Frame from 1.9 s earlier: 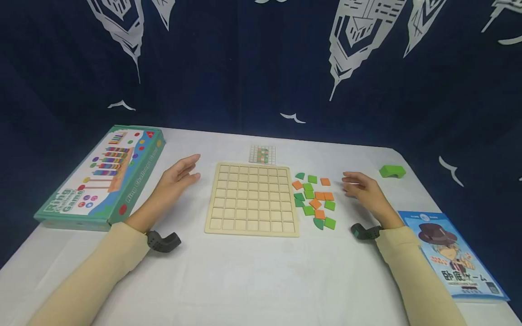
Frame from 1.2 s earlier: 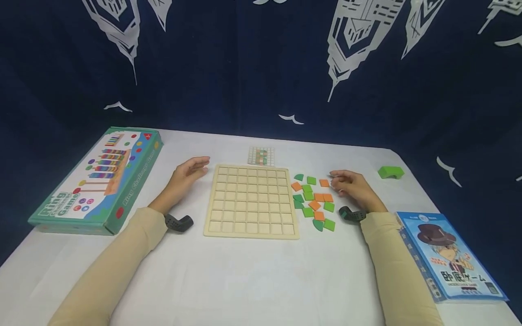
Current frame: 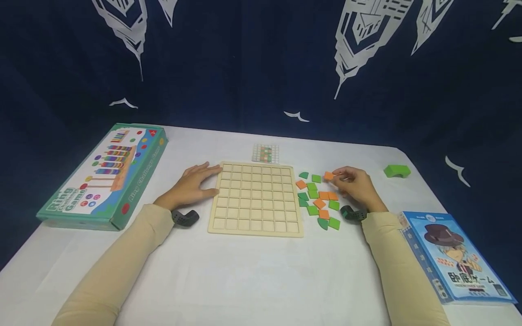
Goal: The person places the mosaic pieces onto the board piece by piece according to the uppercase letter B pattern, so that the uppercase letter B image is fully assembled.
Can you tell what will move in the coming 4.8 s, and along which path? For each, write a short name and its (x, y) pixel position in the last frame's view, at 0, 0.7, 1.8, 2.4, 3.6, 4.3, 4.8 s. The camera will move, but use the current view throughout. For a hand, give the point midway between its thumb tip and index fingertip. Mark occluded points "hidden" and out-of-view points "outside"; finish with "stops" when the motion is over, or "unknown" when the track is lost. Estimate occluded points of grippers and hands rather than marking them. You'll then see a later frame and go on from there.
orange square tile: (329, 176) (318, 172) (290, 174) (275, 172) (250, 173) (247, 176) (247, 176)
right hand: (338, 178) (327, 174) (298, 176) (283, 173) (258, 174) stops

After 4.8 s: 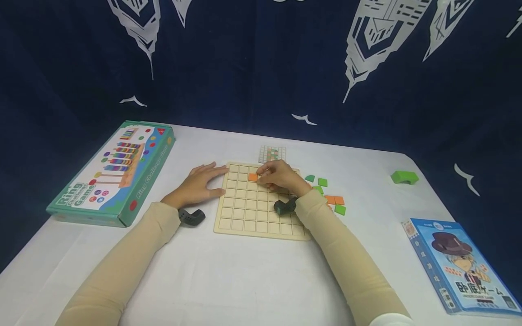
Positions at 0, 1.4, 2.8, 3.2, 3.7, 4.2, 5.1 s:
light green square tile: (322, 182) (322, 182) (322, 182) (324, 181) (324, 178) (321, 172) (290, 169)
right hand: (264, 178) (331, 165) (333, 181) (332, 184) (333, 181) (330, 175) (300, 170)

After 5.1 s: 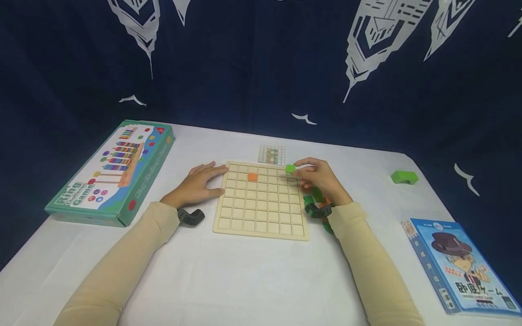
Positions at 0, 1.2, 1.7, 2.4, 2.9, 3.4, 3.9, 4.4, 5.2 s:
light green square tile: (290, 168) (263, 178) stops
right hand: (300, 170) (271, 178) (271, 177) (298, 162) (319, 161) (323, 167) (318, 176) (317, 179) (312, 167)

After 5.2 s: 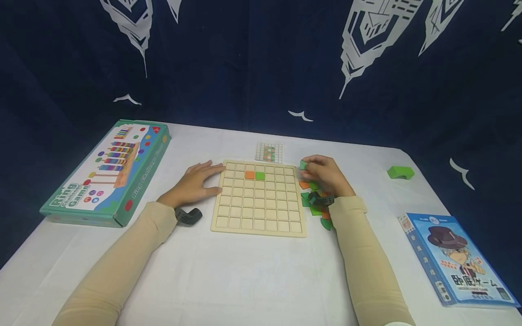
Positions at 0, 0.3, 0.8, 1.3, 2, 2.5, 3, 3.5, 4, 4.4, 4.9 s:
dark green quarter-circle tile: (303, 166) (295, 164) (277, 168) (269, 176) stops
right hand: (309, 164) (300, 163) (286, 168) (277, 174) (276, 175) (284, 170) (310, 173) (323, 174) (324, 179) (323, 185) (323, 186)

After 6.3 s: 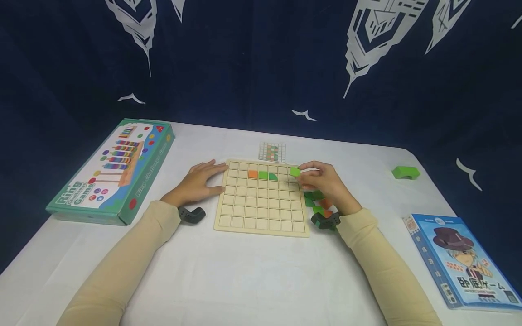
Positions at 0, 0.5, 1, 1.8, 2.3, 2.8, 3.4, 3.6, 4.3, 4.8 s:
light green square tile: (294, 172) (282, 172) (266, 177) (253, 181) stops
right hand: (304, 174) (291, 174) (275, 179) (261, 182) (261, 184) (265, 182) (290, 174) (302, 171) (317, 172) (315, 182)

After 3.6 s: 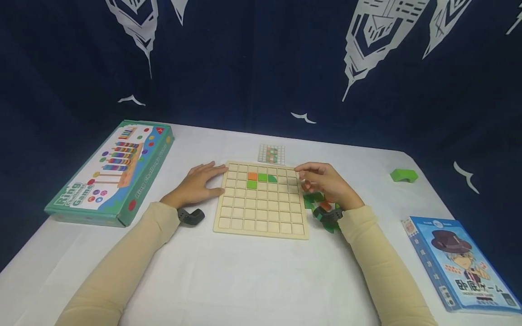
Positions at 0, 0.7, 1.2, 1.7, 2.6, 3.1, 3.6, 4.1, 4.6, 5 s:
orange square tile: (307, 187) (307, 187) (307, 187) (308, 184) (300, 179) (284, 186) (273, 190) (258, 196) (252, 196) (251, 196)
right hand: (301, 173) (316, 174) (314, 184) (316, 186) (306, 182) (292, 187) (282, 192) (267, 197) (261, 198) (260, 198)

